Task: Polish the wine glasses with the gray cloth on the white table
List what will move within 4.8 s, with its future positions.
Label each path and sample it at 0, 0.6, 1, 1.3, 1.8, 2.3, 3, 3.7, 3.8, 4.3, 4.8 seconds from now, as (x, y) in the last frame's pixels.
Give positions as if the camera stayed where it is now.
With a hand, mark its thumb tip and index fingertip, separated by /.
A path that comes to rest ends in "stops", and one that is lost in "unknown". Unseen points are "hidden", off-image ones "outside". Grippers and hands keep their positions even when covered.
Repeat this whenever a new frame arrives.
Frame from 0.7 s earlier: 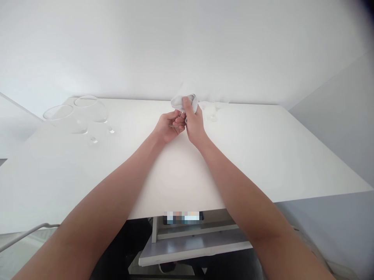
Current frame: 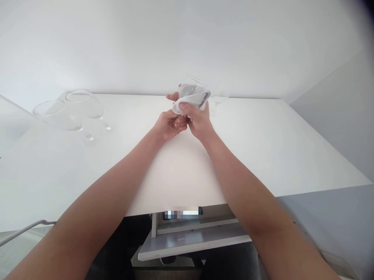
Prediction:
gray cloth: (192, 98) (179, 109) (175, 108) (174, 108) (173, 111) (171, 109) (174, 106) (175, 110) (179, 108) (179, 109) (188, 108)
small stemmed glass: (189, 100) (174, 101) (171, 98) (161, 96) (170, 96) (166, 97) (156, 104) (153, 102) (151, 100) (159, 97) (167, 96)
left hand: (183, 110)/(178, 116) (160, 87)/(180, 96) (167, 88)/(178, 98) (153, 86)/(169, 89) (160, 86)/(176, 92) (157, 86)/(172, 92) (139, 90)/(162, 98) (132, 92)/(152, 98) (132, 91)/(149, 96) (145, 91)/(156, 84) (152, 89)/(167, 85)
right hand: (178, 101)/(173, 98) (170, 105)/(176, 118) (169, 114)/(173, 117) (168, 114)/(171, 110) (169, 115)/(172, 115) (171, 116)/(171, 115) (170, 97)/(164, 105) (174, 103)/(175, 105) (176, 104)/(177, 105) (178, 107)/(185, 102) (185, 101)/(185, 109)

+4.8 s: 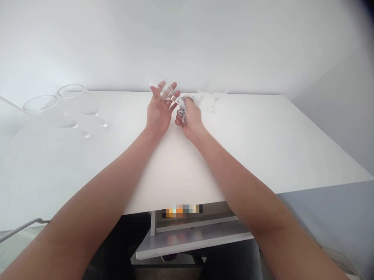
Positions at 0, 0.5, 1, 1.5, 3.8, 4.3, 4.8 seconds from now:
gray cloth: (187, 103) (183, 99) (188, 81) (190, 82) (190, 86) (165, 88) (167, 98)
small stemmed glass: (165, 91) (159, 96) (180, 111) (183, 113) (183, 116) (171, 103) (158, 90)
left hand: (149, 84)/(165, 80) (135, 84)/(161, 88) (176, 85)/(185, 110) (186, 91)/(187, 114) (189, 114)/(186, 120) unknown
right hand: (183, 96)/(184, 105) (179, 92)/(179, 101) (189, 84)/(188, 63) (188, 78)/(196, 91) (187, 81)/(189, 96) (171, 102)/(170, 75) (166, 106)/(168, 90)

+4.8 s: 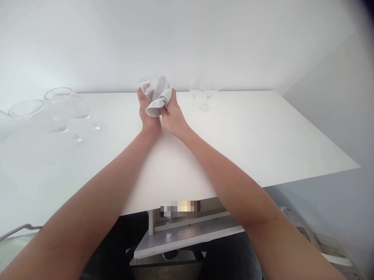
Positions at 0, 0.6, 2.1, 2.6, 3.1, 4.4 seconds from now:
gray cloth: (159, 97) (166, 106) (175, 106) (172, 98) (160, 116) (171, 140)
small stemmed glass: (150, 90) (156, 90) (157, 87) (145, 90) (146, 90) (169, 95)
left hand: (141, 87)/(155, 85) (154, 83)/(161, 85) (147, 84)/(157, 73) (130, 82)/(137, 74) (141, 83)/(144, 76) (172, 93)/(167, 82)
right hand: (158, 105)/(160, 89) (160, 107)/(160, 101) (172, 103)/(170, 108) (181, 108)/(173, 89) (163, 99)/(168, 118) (167, 123)/(165, 119)

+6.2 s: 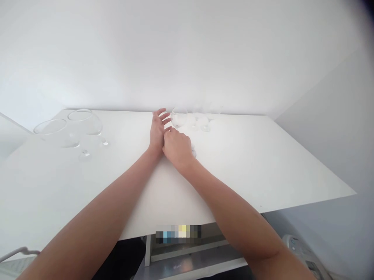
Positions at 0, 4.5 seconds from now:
gray cloth: (192, 152) (164, 116)
large wine glass: (89, 126) (161, 112)
right hand: (172, 141)/(167, 142) (165, 118)/(165, 127)

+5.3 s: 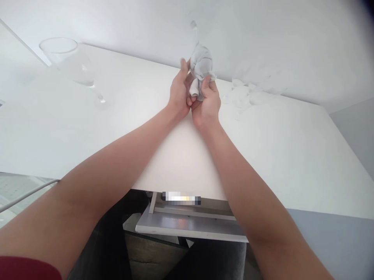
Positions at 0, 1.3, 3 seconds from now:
large wine glass: (200, 58) (201, 55) (189, 65)
left hand: (186, 57)/(198, 56) (195, 61)/(202, 52) (189, 60)/(190, 56)
right hand: (219, 64)/(198, 81) (218, 66)/(201, 79) (205, 109)/(196, 128)

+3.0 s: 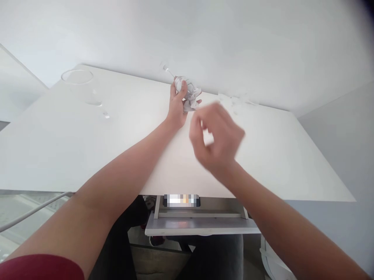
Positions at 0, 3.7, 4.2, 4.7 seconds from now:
gray cloth: (188, 93) (185, 92) (191, 89) (193, 86)
large wine glass: (182, 86) (178, 87) (186, 81) (189, 78)
right hand: (200, 126)/(195, 139) (182, 100)/(186, 90) (198, 87)/(190, 95) (195, 91)/(194, 91)

